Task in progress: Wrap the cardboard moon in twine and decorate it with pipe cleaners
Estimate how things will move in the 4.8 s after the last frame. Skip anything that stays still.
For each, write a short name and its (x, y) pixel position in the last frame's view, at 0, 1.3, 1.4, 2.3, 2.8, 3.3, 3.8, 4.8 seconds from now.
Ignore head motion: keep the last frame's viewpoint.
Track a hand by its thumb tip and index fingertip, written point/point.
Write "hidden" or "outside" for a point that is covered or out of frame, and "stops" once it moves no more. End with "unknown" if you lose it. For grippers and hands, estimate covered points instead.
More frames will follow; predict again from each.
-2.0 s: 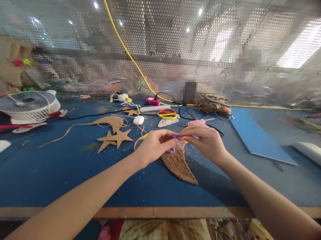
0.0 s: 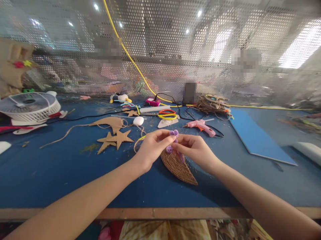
purple pipe cleaner flower: (175, 135) (176, 136) (176, 136) (174, 137) (174, 141) (174, 137) (177, 145) (172, 131)
left hand: (176, 136)/(176, 137) (176, 137)/(177, 137) (177, 137)/(177, 137) (176, 142)/(178, 140) (171, 143)/(172, 142) (175, 141)/(175, 141) (181, 148)/(180, 154) (174, 132)/(175, 134)
right hand: (172, 144)/(173, 148) (178, 143)/(178, 143) (177, 142)/(178, 141) (180, 140)/(177, 140) (178, 141)/(176, 143) (178, 137)/(175, 143) (183, 145)/(176, 145) (171, 147)/(166, 142)

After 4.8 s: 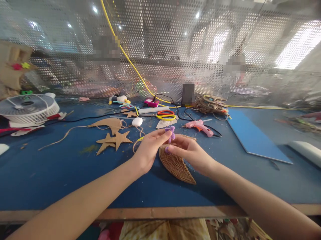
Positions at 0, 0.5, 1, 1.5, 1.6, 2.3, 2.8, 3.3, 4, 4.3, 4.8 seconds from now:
purple pipe cleaner flower: (171, 131) (170, 132) (172, 134) (172, 134) (173, 135) (173, 136) (173, 136) stops
left hand: (172, 132)/(174, 134) (170, 133)/(169, 134) (173, 135)/(173, 135) (173, 136)/(173, 137) (174, 137)/(174, 138) (171, 138)/(172, 140) (174, 137)/(174, 140) (176, 139)/(177, 143) (176, 140)/(176, 139) (174, 142)/(176, 142) (175, 139)/(175, 137)
right hand: (169, 148)/(165, 142) (175, 141)/(174, 149) (171, 145)/(169, 154) (176, 137)/(174, 144) (176, 138)/(175, 145) (179, 141)/(175, 145) (177, 142)/(176, 145) (178, 142)/(180, 136) (181, 144)/(174, 140) (179, 144)/(174, 146) (180, 130)/(178, 142)

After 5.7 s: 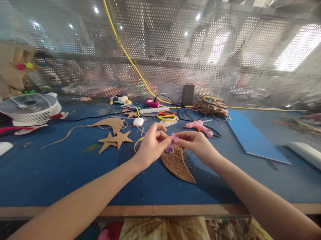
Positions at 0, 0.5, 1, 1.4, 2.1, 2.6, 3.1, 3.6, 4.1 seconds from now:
left hand: (174, 137)/(165, 132) (177, 139)/(175, 136) (176, 138)/(176, 136) (176, 138)/(176, 138) (175, 138)/(176, 139) (167, 129)/(173, 131) (173, 136)/(171, 132) (174, 134)/(170, 131) (172, 133)/(166, 129)
right hand: (173, 141)/(172, 140) (177, 136)/(176, 139) (175, 138)/(175, 139) (175, 139)/(175, 143) (174, 141)/(172, 144) (177, 135)/(174, 137) (181, 140)/(173, 137) (178, 139)/(175, 137) (175, 139)/(175, 135)

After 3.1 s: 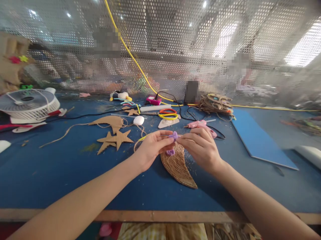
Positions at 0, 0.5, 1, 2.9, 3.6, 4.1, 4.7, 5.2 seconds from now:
purple pipe cleaner flower: (174, 136) (172, 137) (172, 137) (172, 127) (173, 127) (176, 129) (172, 127) hidden
left hand: (175, 139)/(173, 134) (176, 137)/(171, 133) (174, 136)/(168, 131) (174, 128)/(173, 130) (173, 126)/(174, 126) (173, 126)/(173, 129) (174, 126)/(175, 124) (175, 127)/(179, 127)

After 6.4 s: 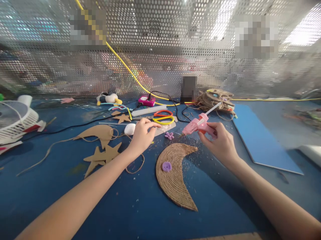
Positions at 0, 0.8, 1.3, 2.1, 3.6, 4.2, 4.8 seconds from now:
pink hot glue gun: (198, 125) (199, 126) (202, 123) (201, 124) (200, 125) (205, 121) (211, 118)
left hand: (153, 127)/(161, 128) (156, 134)/(157, 135) (155, 135)/(153, 139) (156, 128)/(156, 131) (152, 135)/(148, 137) (159, 124)/(159, 128) (170, 137)/(170, 136)
right hand: (201, 133)/(207, 126) (202, 133)/(208, 126) (205, 131)/(212, 124) (203, 132)/(210, 125) (203, 133)/(209, 125) (206, 130)/(214, 124) (212, 127)/(218, 122)

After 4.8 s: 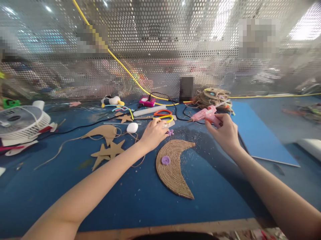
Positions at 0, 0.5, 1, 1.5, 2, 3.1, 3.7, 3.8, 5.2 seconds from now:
purple pipe cleaner flower: (171, 133) (171, 133) (166, 130) (162, 134) (166, 135) (168, 137) stops
pink hot glue gun: (206, 115) (207, 115) (207, 114) (209, 109) (196, 120) (187, 127) (188, 127) (188, 127) (192, 124)
left hand: (169, 134)/(168, 132) (171, 134)/(166, 134) (169, 135)/(169, 134) (158, 138)/(162, 135) (164, 136)/(164, 135) (163, 138)/(164, 137) stops
right hand: (207, 122)/(213, 118) (207, 122)/(214, 119) (207, 122)/(214, 120) (209, 117)/(216, 115) (195, 130)/(201, 131) (191, 134)/(192, 134) (189, 135)/(193, 132) (189, 135)/(193, 132) (195, 132)/(199, 124)

